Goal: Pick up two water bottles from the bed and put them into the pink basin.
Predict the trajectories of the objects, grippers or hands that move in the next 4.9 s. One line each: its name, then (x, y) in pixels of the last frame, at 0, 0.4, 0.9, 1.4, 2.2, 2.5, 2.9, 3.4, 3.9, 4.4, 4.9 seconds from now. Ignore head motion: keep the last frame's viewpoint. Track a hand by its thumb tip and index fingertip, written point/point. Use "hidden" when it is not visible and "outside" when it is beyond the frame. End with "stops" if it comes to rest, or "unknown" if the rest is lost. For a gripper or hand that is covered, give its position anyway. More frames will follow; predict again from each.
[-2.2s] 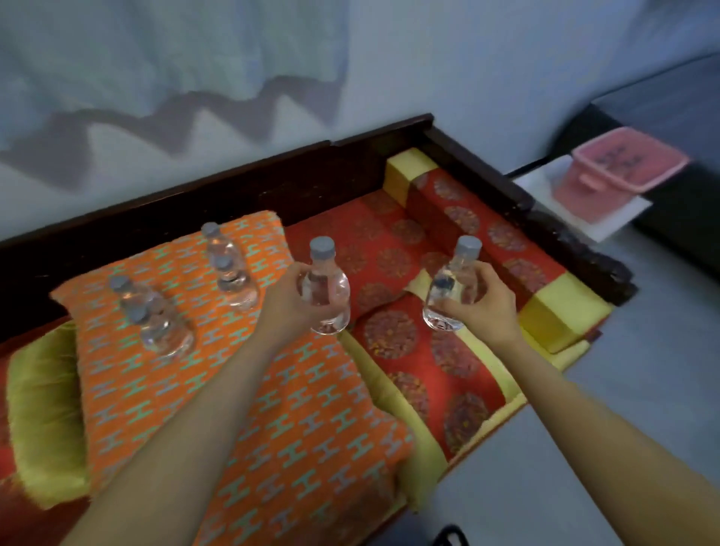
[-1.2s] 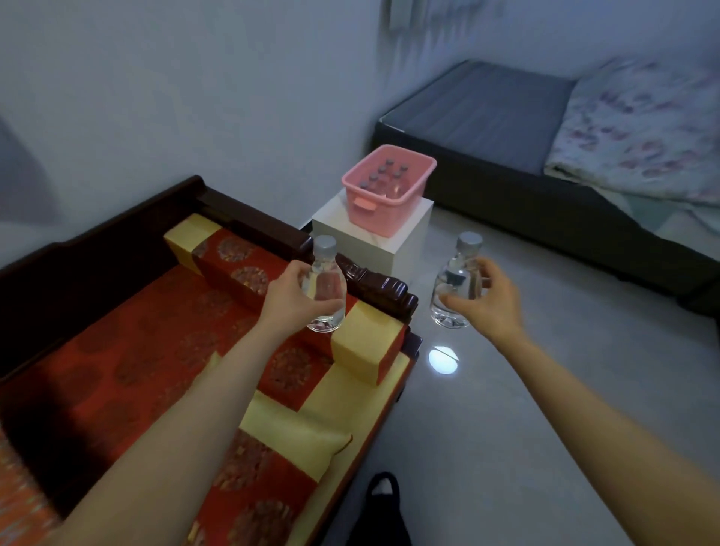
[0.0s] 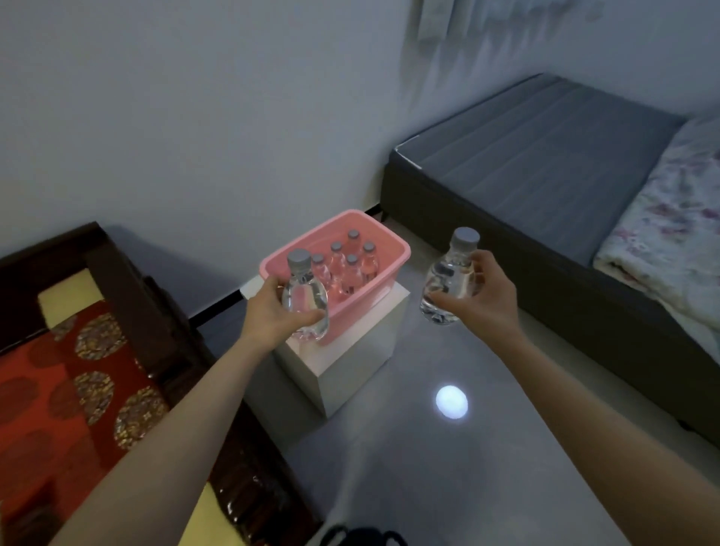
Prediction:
clear water bottle with grey cap: (305, 298) (303, 256) (308, 252) (312, 275) (316, 291) (315, 288) (314, 285) (318, 288) (318, 288) hidden hidden
clear water bottle with grey cap: (450, 279) (400, 226) (366, 233) (337, 268) (335, 277) (332, 274) (330, 274) (336, 276) (336, 276) hidden hidden
left hand: (321, 315)/(297, 287) (320, 268)/(294, 251) (323, 259)/(297, 250) (323, 277)/(307, 269) (322, 293)/(303, 282) (309, 299)/(313, 285) (310, 293)/(311, 273) (280, 227)/(264, 222) (115, 230)/(54, 219) outside unknown
right hand: (428, 294)/(459, 257) (386, 243)/(402, 214) (357, 246)/(363, 228) (341, 283)/(333, 267) (341, 285)/(329, 275) (346, 283)/(335, 277) (341, 278)/(331, 276) (315, 202)/(305, 189) (223, 177)/(207, 153) outside unknown

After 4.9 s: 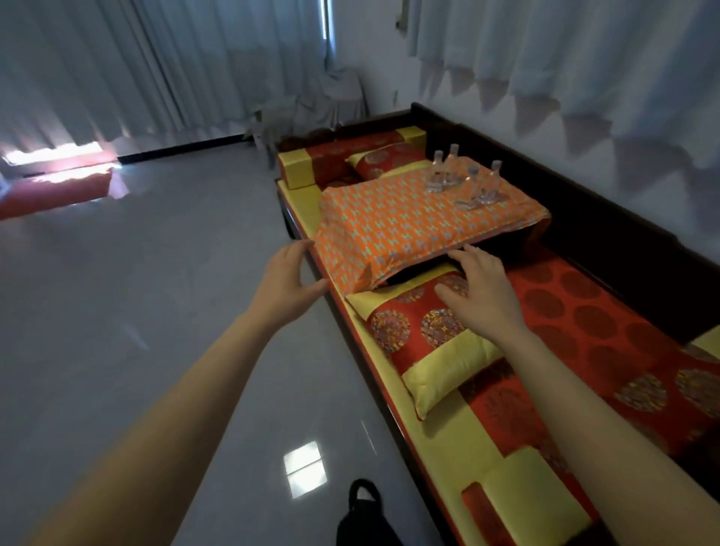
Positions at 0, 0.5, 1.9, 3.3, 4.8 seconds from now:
clear water bottle with grey cap: (436, 173) (436, 173) (436, 173) (447, 136) (522, 349)
clear water bottle with grey cap: (469, 189) (469, 189) (469, 189) (474, 165) outside
left hand: (329, 277)/(312, 238) (273, 213)/(264, 187) (393, 144)/(400, 139) (441, 138)/(450, 129) (484, 353)/(536, 346)
right hand: (437, 282)/(451, 249) (355, 204)/(364, 184) (426, 163)/(452, 164) (457, 152)/(476, 152) (410, 480)/outside

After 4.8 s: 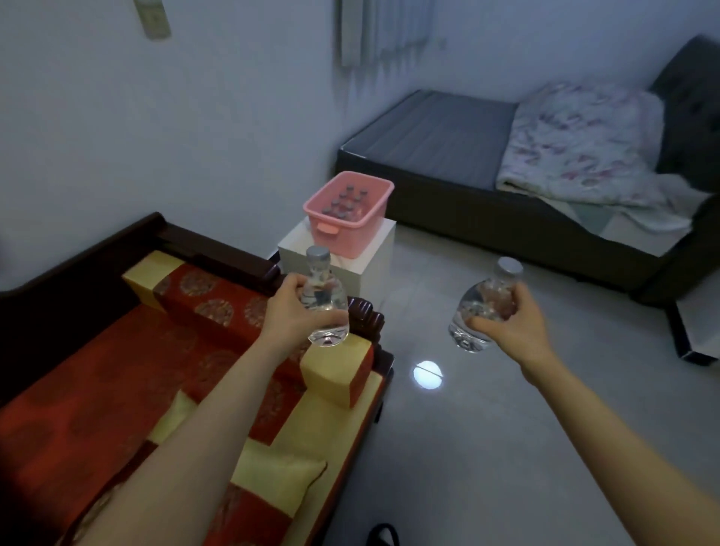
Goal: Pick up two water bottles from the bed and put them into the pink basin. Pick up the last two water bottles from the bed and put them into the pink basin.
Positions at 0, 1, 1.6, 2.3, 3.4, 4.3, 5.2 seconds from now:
clear water bottle with grey cap: (324, 299) (403, 175) (374, 171) (360, 180) (370, 195) (369, 193) hidden
clear water bottle with grey cap: (484, 307) (488, 153) (424, 150) (377, 168) (376, 196) (375, 191) hidden
left hand: (347, 319)/(317, 291) (418, 185)/(392, 176) (384, 182)/(364, 170) (369, 189)/(350, 187) (368, 205)/(367, 204) (370, 201)/(363, 201) (347, 218)/(305, 216)
right hand: (464, 324)/(487, 293) (480, 164)/(487, 148) (420, 156)/(421, 146) (379, 175)/(370, 171) (380, 198)/(377, 201) (377, 188)/(374, 193) (317, 175)/(288, 161)

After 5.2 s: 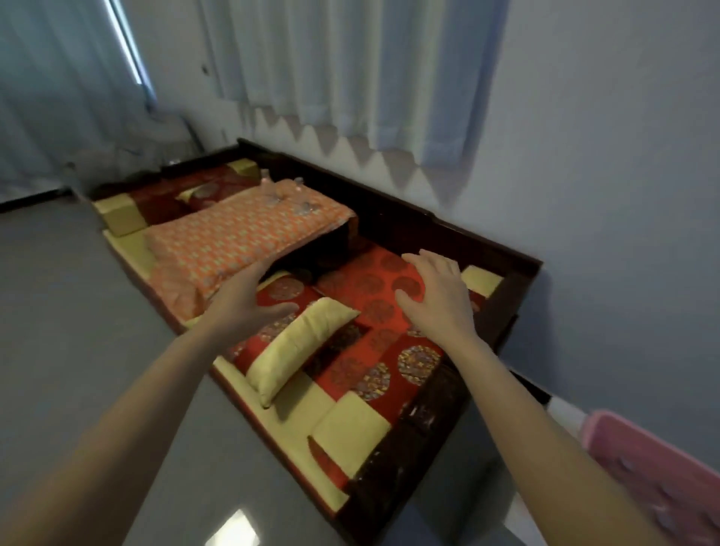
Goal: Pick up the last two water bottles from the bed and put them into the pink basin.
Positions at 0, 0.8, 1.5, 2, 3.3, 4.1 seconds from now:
clear water bottle with grey cap: (269, 189) (269, 189) (269, 189) (269, 189) (267, 192) (268, 173)
left hand: (299, 303)/(275, 250) (62, 220)/(32, 187) (80, 174)/(73, 153) (163, 175)/(167, 164) (263, 194)/(266, 185) (261, 173)/(268, 168)
right hand: (398, 289)/(405, 254) (158, 216)/(171, 185) (169, 180)/(188, 161) (226, 189)/(247, 175) (287, 193)/(301, 193) (279, 185)/(291, 182)

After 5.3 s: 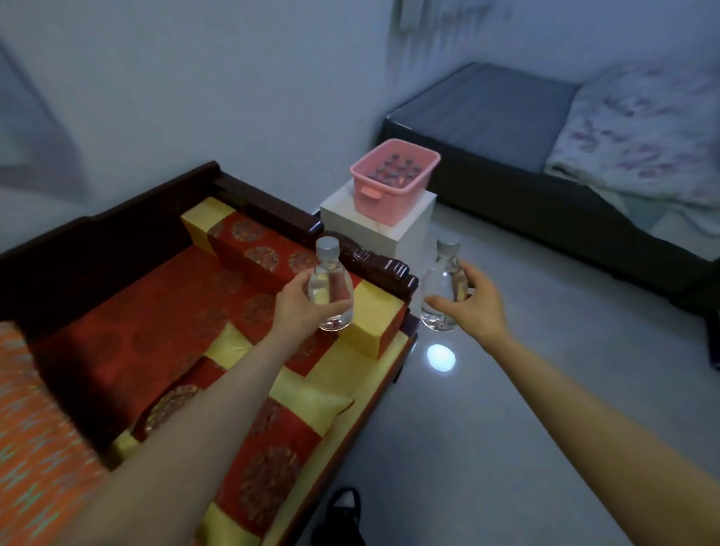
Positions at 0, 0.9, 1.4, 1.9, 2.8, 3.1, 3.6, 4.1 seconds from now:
clear water bottle with grey cap: (331, 287) (440, 179) (424, 156) (403, 152) (395, 162) (395, 165) (398, 171) (400, 179)
clear water bottle with grey cap: (443, 288) (536, 182) (504, 136) (447, 128) (404, 184) (406, 191) (403, 187) (404, 185)
left hand: (351, 305)/(329, 283) (459, 184)/(444, 170) (441, 155)/(425, 148) (419, 151)/(401, 145) (407, 159)/(390, 155) (409, 160)/(390, 158) (409, 166)/(397, 164) (402, 174)/(396, 176)
right hand: (425, 300)/(447, 266) (525, 186)/(540, 168) (499, 139)/(503, 126) (446, 131)/(444, 121) (413, 182)/(402, 181) (410, 183)/(404, 186) (408, 182)/(403, 183) (407, 181)/(396, 183)

